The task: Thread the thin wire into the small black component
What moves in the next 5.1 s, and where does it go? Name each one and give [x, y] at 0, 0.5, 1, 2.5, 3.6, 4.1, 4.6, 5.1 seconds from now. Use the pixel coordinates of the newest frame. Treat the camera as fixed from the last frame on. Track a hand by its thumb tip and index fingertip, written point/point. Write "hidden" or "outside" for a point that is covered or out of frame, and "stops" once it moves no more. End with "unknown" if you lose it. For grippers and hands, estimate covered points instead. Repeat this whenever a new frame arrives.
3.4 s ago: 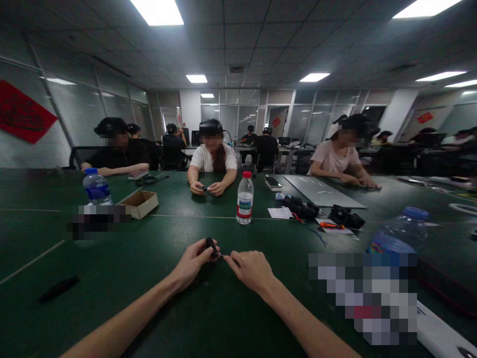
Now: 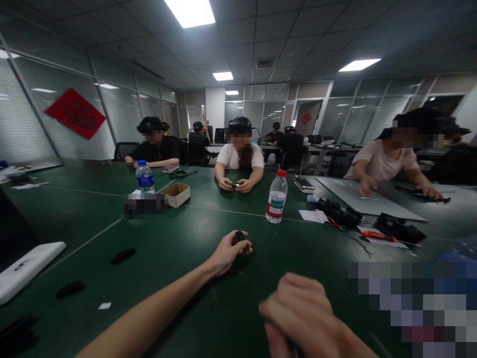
small black component: [239, 239] [244, 240] [246, 241] [243, 240] [248, 242] [239, 266] [242, 267] [243, 267]
thin metal wire tool with dark handle: hidden [258, 248] [259, 252] [258, 253] [258, 254] [253, 278] stops
left hand: [248, 242]/[247, 235] [250, 241]/[250, 238] [249, 243]/[251, 240] [247, 238]/[249, 234] [252, 243]/[253, 240] [247, 267]/[248, 265] stops
right hand: [264, 321]/[256, 324] [267, 253]/[260, 249] [265, 256]/[268, 263] [264, 256]/[267, 265] [263, 257]/[267, 268] [260, 280]/[265, 290] [263, 284]/[268, 291] [262, 284]/[268, 294]

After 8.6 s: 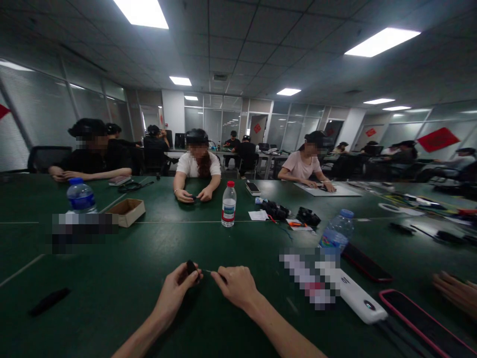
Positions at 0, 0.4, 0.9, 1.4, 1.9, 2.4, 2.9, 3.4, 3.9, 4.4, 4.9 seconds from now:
thin metal wire tool with dark handle: [210, 272] [209, 276] [208, 278] [208, 278] [214, 262] [209, 272] [211, 274] [209, 272] [207, 275] stops
left hand: [198, 270]/[199, 266] [202, 275]/[203, 269] [201, 276]/[203, 269] [201, 276]/[202, 269] [206, 281]/[208, 276] [197, 271]/[200, 263] [199, 272]/[200, 264] [196, 268]/[199, 261] stops
right hand: [214, 272]/[220, 280] [213, 276]/[221, 281] [211, 278]/[220, 282] [212, 278]/[219, 281] [218, 262]/[219, 273] [213, 273]/[217, 282] [214, 276]/[217, 281] [212, 274]/[216, 280] stops

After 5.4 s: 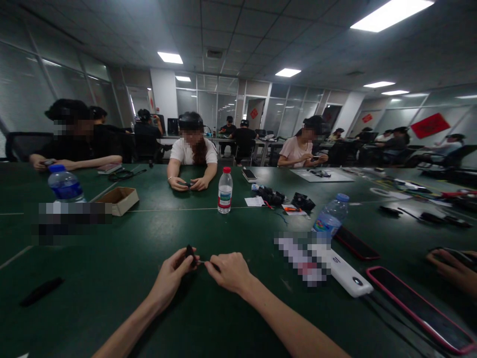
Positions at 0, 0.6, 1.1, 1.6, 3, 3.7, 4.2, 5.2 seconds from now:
small black component: [191, 255] [190, 255] [191, 256] [190, 257] [189, 258] [190, 255] [190, 256] [196, 263]
thin metal wire tool with dark handle: [204, 262] [205, 262] [205, 263] [205, 263] [205, 263] [206, 263] [206, 262] [213, 249]
left hand: [192, 256]/[196, 248] [193, 256]/[196, 249] [195, 261]/[196, 251] [194, 261]/[195, 253] [195, 263]/[195, 255] [196, 261]/[196, 253] [196, 261]/[196, 253] [204, 270]/[206, 264]
right hand: [208, 262]/[215, 267] [208, 263]/[215, 268] [208, 265]/[215, 267] [208, 265]/[214, 268] [208, 264]/[215, 268] [209, 263]/[215, 267] [209, 262]/[215, 266] [214, 248]/[214, 257]

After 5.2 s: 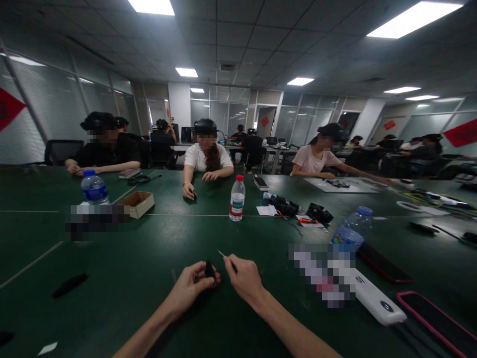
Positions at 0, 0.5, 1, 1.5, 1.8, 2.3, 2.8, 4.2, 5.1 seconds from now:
small black component: [209, 271] [201, 262] [200, 260] [201, 260] [201, 262] [199, 260] [203, 262] [201, 260] [206, 262]
thin metal wire tool with dark handle: [225, 258] [215, 268] [214, 269] [213, 269] [213, 271] [212, 271] [221, 253] [216, 269] [217, 272]
left hand: [218, 279]/[219, 273] [204, 261]/[206, 255] [202, 261]/[203, 253] [202, 261]/[204, 253] [206, 264]/[206, 257] [204, 261]/[206, 257] [207, 264]/[209, 261] [202, 260]/[207, 253] [209, 264]/[208, 249]
right hand: [227, 257]/[226, 266] [219, 269]/[223, 277] [218, 270]/[223, 277] [218, 271]/[222, 276] [219, 272]/[223, 275] [218, 272]/[220, 279] [223, 254]/[221, 266] [220, 269]/[222, 277] [223, 273]/[226, 278]

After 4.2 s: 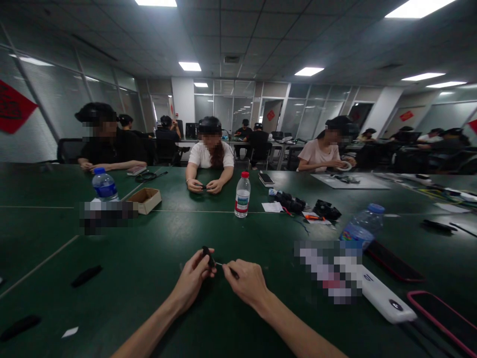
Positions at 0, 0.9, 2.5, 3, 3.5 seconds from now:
thin metal wire tool with dark handle: [222, 265] [224, 267] [296, 214] stops
left hand: [209, 255]/[213, 249] [215, 260]/[214, 244] [215, 264]/[212, 254] unknown
right hand: [227, 264]/[228, 272] [229, 268]/[232, 273] [299, 219]/[299, 217] [302, 215]/[300, 215] [297, 215]/[301, 211]

